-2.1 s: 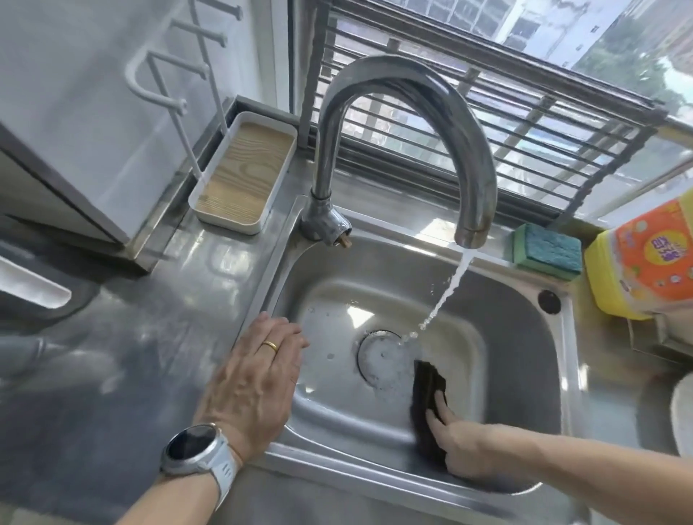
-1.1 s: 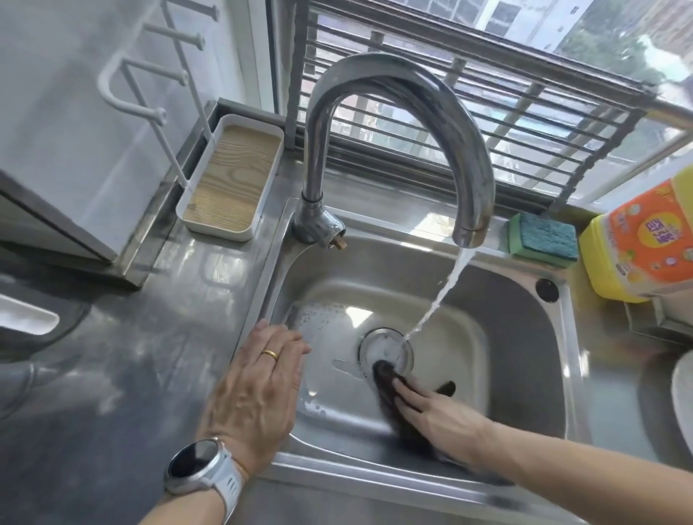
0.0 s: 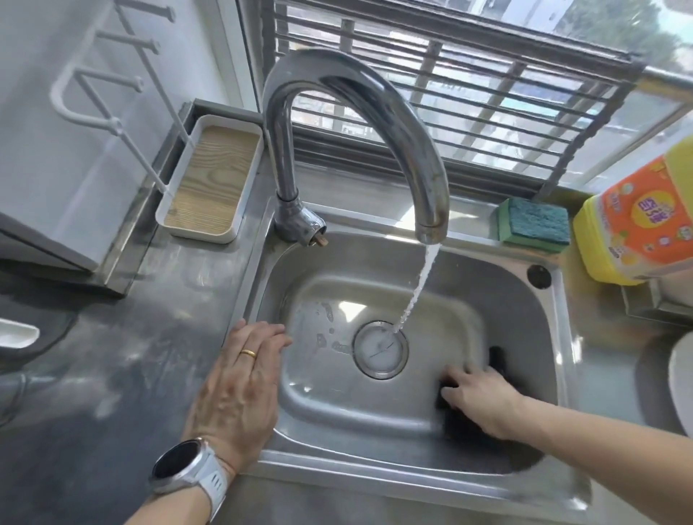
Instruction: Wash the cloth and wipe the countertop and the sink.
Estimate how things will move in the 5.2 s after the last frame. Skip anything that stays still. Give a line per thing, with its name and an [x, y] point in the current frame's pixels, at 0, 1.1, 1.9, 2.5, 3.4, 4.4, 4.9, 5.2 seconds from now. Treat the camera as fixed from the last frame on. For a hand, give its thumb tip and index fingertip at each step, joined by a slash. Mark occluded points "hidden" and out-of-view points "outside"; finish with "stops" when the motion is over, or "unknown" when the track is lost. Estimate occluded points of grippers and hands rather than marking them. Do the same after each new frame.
dark brown cloth: [468, 413] [327, 354] [325, 417] [463, 352] [372, 344] [410, 307] hidden hidden
left hand: [263, 365]/[283, 342] [264, 366]/[285, 343] [258, 371]/[284, 346] [264, 366]/[283, 346] [294, 336]/[307, 321] [424, 268]/[415, 270] [400, 273]/[408, 296] [381, 281]/[401, 296]
right hand: [476, 414]/[458, 402] [347, 366]/[335, 343] [340, 416]/[329, 408] [471, 362]/[464, 340] [378, 332]/[373, 320] [408, 259]/[383, 272] [397, 244]/[377, 267] [376, 277]/[386, 287]

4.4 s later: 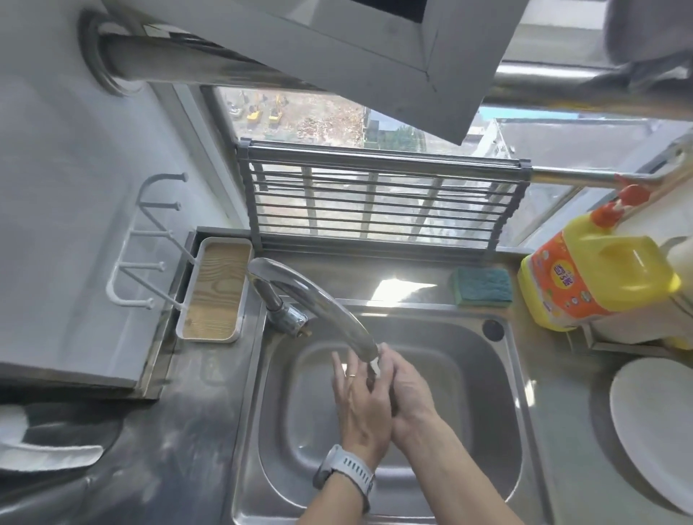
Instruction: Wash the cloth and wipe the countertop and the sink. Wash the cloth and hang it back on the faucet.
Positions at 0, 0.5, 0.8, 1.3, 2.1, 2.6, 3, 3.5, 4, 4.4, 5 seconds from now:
dark brown cloth: [379, 384] hidden hidden hidden [281, 375] [455, 490] [445, 480] [431, 466] [396, 388] [390, 401] [381, 424]
left hand: [384, 354]/[383, 348] [370, 354]/[380, 371] [357, 359]/[374, 372] [369, 366]/[379, 382] [230, 403]/[250, 382] [298, 401]/[314, 391] [309, 402]/[322, 399] [346, 408]/[351, 400] [382, 362]/[383, 366] [357, 348]/[353, 348] [314, 395]/[329, 402]
right hand: [373, 346]/[357, 356] [363, 334]/[348, 357] [349, 363]/[359, 371] [376, 366]/[380, 382] [291, 361]/[290, 362] [441, 474]/[443, 467] unknown

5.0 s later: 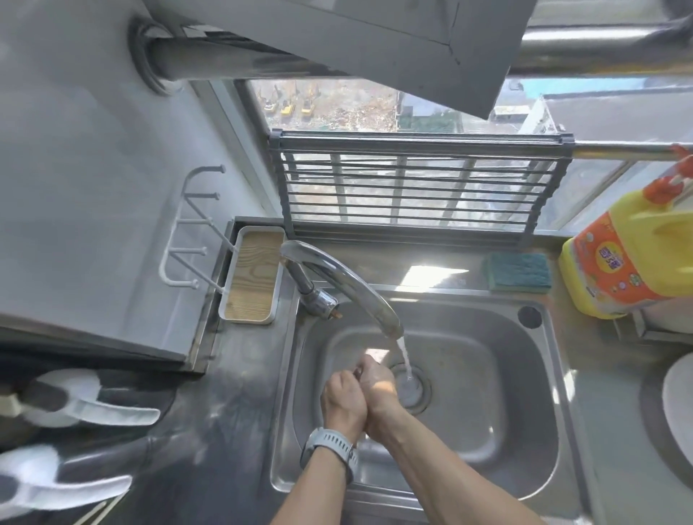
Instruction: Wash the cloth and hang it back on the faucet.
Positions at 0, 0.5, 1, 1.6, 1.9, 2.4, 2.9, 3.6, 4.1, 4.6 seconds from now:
dark brown cloth: [409, 404] [398, 426] [453, 422] [479, 411] [473, 405] [485, 403] [494, 443] [566, 441] [498, 384] [423, 400]
left hand: [344, 374]/[359, 382] [390, 423]/[383, 408] [448, 435]/[407, 417] [424, 439]/[385, 398] [369, 415]/[347, 389] [387, 429]/[383, 306] [393, 481]/[394, 327] [393, 398]/[401, 371] [281, 363]/[286, 379] [267, 438]/[253, 378]
right hand: [358, 369]/[360, 374] [390, 434]/[383, 409] [473, 421]/[452, 365] [688, 382]/[676, 362] outside/[659, 356] outside/[678, 368] [671, 465]/[654, 449] outside outside [608, 383]/[583, 322]

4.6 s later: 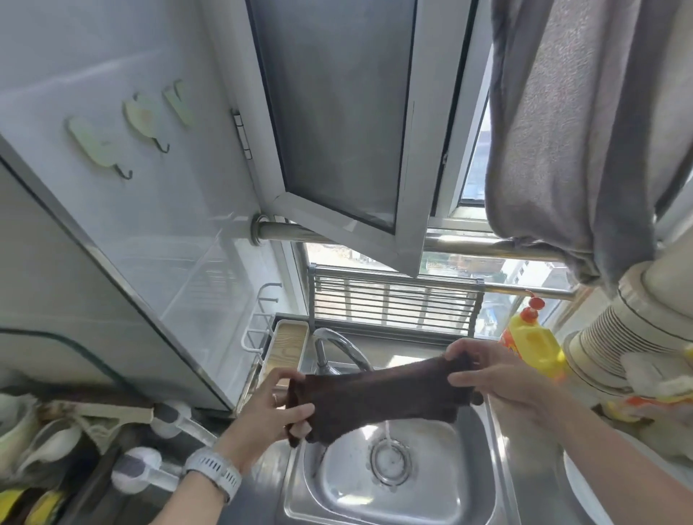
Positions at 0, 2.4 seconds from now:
dark brown cloth: [381, 397] [328, 357]
left hand: [312, 413]/[307, 386] [327, 394]/[334, 396]

